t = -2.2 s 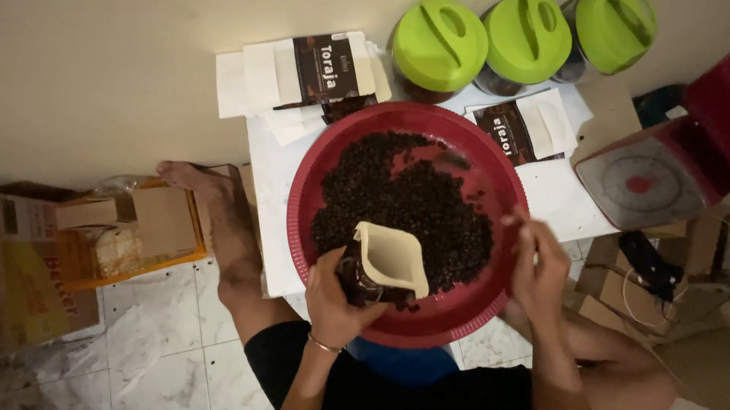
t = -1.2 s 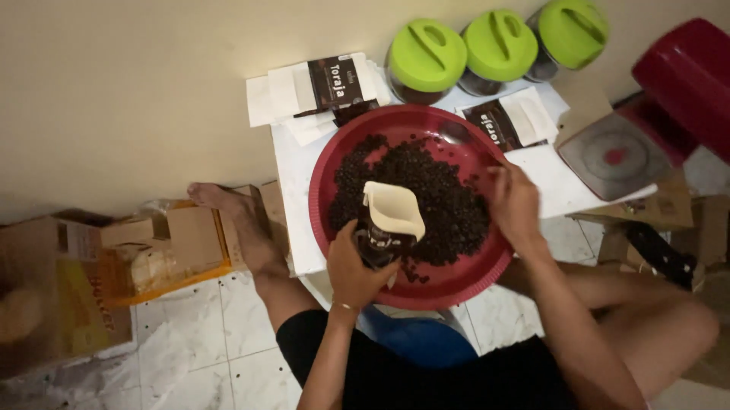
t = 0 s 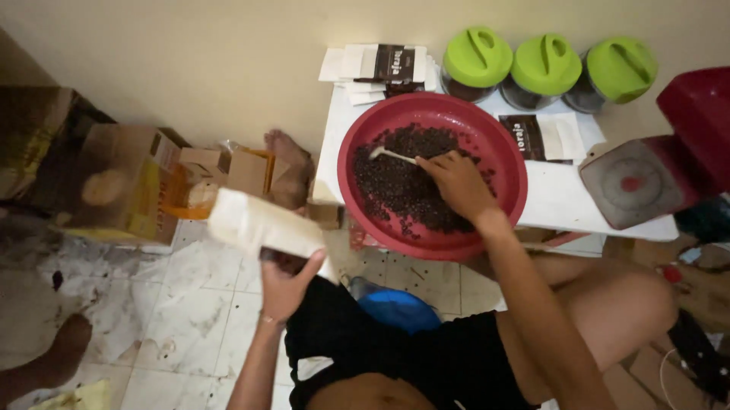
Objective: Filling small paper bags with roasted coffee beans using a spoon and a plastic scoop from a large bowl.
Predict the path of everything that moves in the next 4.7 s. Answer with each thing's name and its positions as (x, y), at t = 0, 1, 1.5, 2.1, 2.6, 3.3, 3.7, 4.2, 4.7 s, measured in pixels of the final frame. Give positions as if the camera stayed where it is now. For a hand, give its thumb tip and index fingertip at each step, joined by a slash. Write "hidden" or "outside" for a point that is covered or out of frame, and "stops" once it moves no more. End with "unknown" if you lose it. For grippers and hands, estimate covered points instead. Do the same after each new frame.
white and brown Toraja paper bag: (271, 236) (184, 344) (259, 211) (285, 125) (236, 134) (215, 97) (295, 111) (407, 103) (425, 91)
long-handled metal spoon: (401, 157) (397, 174) (404, 146) (409, 202) (488, 169) (476, 201) (460, 210) (443, 189) (481, 159)
left hand: (327, 261)/(307, 241) (286, 348)/(245, 317) (271, 223)/(249, 149) (284, 175)/(266, 101) (271, 189)/(247, 133) (258, 172)/(225, 100) (299, 156)/(284, 76) (378, 135)/(389, 74) (430, 121)/(418, 65)
right hand: (433, 172)/(417, 161) (449, 169)/(419, 165) (439, 161)/(429, 146) (462, 194)/(420, 183) (530, 173)/(513, 165) (474, 165)/(497, 187) (456, 173)/(470, 197) (474, 153)/(468, 177) (514, 153)/(509, 154)

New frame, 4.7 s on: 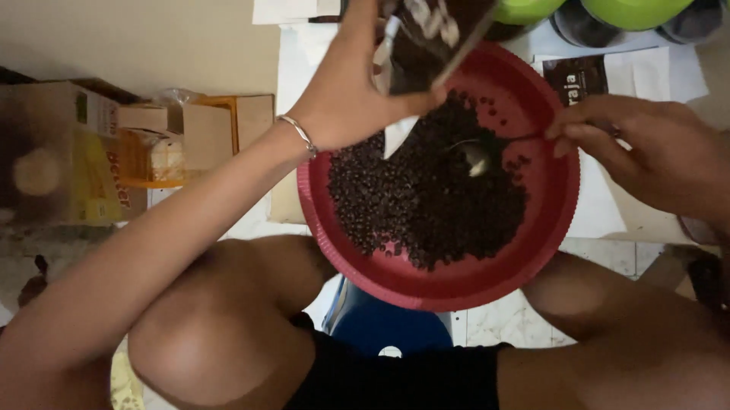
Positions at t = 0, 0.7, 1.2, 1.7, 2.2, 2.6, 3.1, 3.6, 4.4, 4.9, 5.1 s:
white and brown Toraja paper bag: (428, 43) (472, 47) (491, 36) (507, 21) (427, 5) (417, 88) (422, 46) outside outside outside outside
long-handled metal spoon: (519, 139) (465, 174) (458, 179) (458, 176) (528, 138) outside outside (554, 39) (475, 129) (484, 106) (488, 96)
left hand: (437, 100)/outside (492, 86)/outside (505, 100)/outside (508, 106)/outside (420, 101)/outside (383, 152)/(379, 74) (392, 124)/(377, 34) (454, 91)/outside (489, 108)/outside (478, 104)/outside (475, 101)/outside
right hand: (576, 136)/(566, 132) (506, 158)/(503, 155) (485, 155)/(489, 164) (493, 148)/(494, 164) (600, 96)/(583, 115) outside outside (447, 111)/(435, 101) (461, 101)/(472, 112) (463, 96)/(473, 108) (467, 90)/(476, 103)

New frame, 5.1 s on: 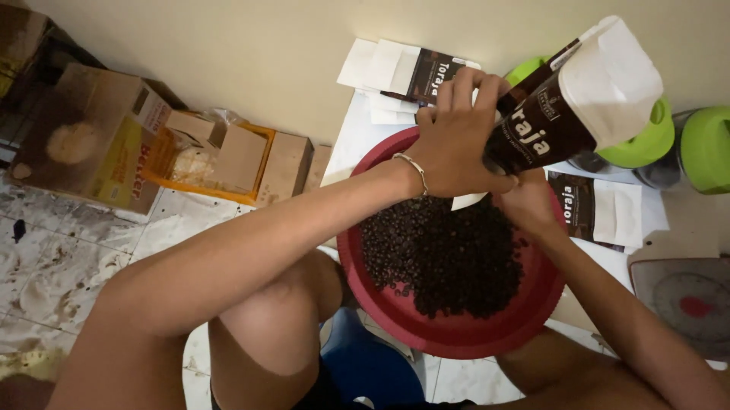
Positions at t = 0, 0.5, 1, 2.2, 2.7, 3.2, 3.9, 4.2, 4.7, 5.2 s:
white and brown Toraja paper bag: (561, 110) (516, 113) (468, 124) (502, 135) (486, 149) (486, 156) (511, 171) (526, 188) (545, 194) (549, 163)
long-handled metal spoon: (514, 182) (530, 162) (662, 109) (533, 187) (553, 253) (576, 209) (567, 201) (578, 209) (568, 224) (558, 239)
left hand: (508, 181)/(506, 89) (476, 172)/(469, 94) (420, 179)/(429, 111) (454, 189)/(475, 121) (444, 202)/(471, 128) (444, 209)/(473, 142) (465, 230)/(500, 164) (474, 241)/(517, 167) (490, 252)/(536, 178) (508, 236)/(542, 142)
right hand: (497, 172)/(501, 185) (534, 158)/(528, 163) outside (571, 222)/(549, 198) (577, 257)/(565, 246) (593, 235)/(580, 212) (593, 232)/(581, 205) (595, 243)/(585, 221) (577, 219)/(591, 210) (582, 216)/(583, 222)

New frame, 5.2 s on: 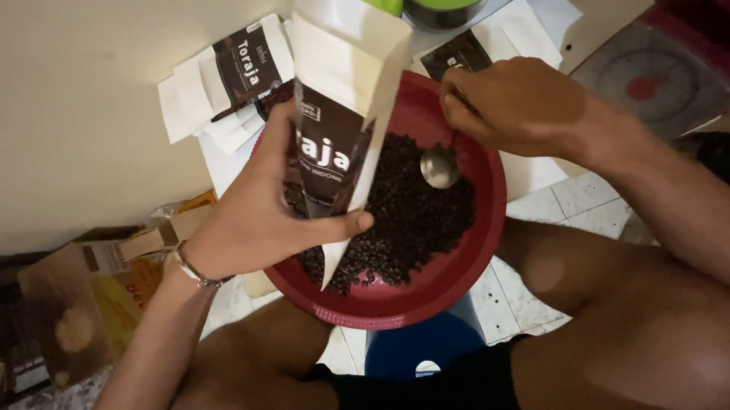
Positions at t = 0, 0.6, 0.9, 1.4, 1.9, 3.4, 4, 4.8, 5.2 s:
white and brown Toraja paper bag: (339, 120) (336, 129) (336, 133) (338, 136) (341, 138) (347, 149) (310, 153) (216, 109) (217, 104)
long-handled metal spoon: (451, 142) (442, 125) (440, 121) (437, 127) (438, 117) (436, 124) (440, 21) (333, 123) (305, 150)
left hand: (359, 226)/(320, 100) (351, 227)/(309, 108) (347, 229)/(316, 120) (345, 229)/(316, 121) (348, 236)/(328, 128) (346, 243)/(329, 129) (312, 234)/(284, 147) (272, 142)/(147, 70) (268, 146)/(155, 78)
right hand: (453, 105)/(462, 105) (458, 103)/(459, 98) (453, 101)/(455, 95) (453, 98)/(455, 97) (462, 86)/(461, 86) (462, 89)/(457, 93) (571, 65)/outside (375, 114)/(359, 104) (335, 153)/(314, 142)

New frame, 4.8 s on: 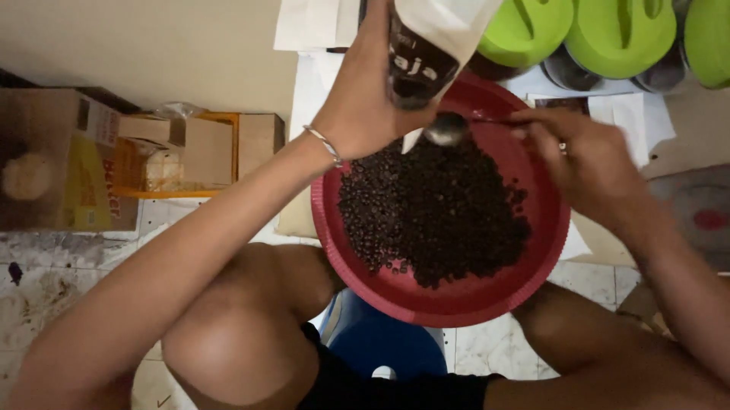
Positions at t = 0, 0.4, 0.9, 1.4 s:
white and brown Toraja paper bag: (431, 51) (444, 47) (449, 49) (459, 55)
long-handled metal spoon: (488, 121) (447, 130) (467, 117) (469, 125)
left hand: (442, 107)/outside (445, 108)/outside (446, 114)/(421, 7) (450, 121)/(427, 12)
right hand: (536, 133)/(522, 117) (473, 147)/(459, 127) (496, 133)/(480, 113) (497, 135)/(480, 122)

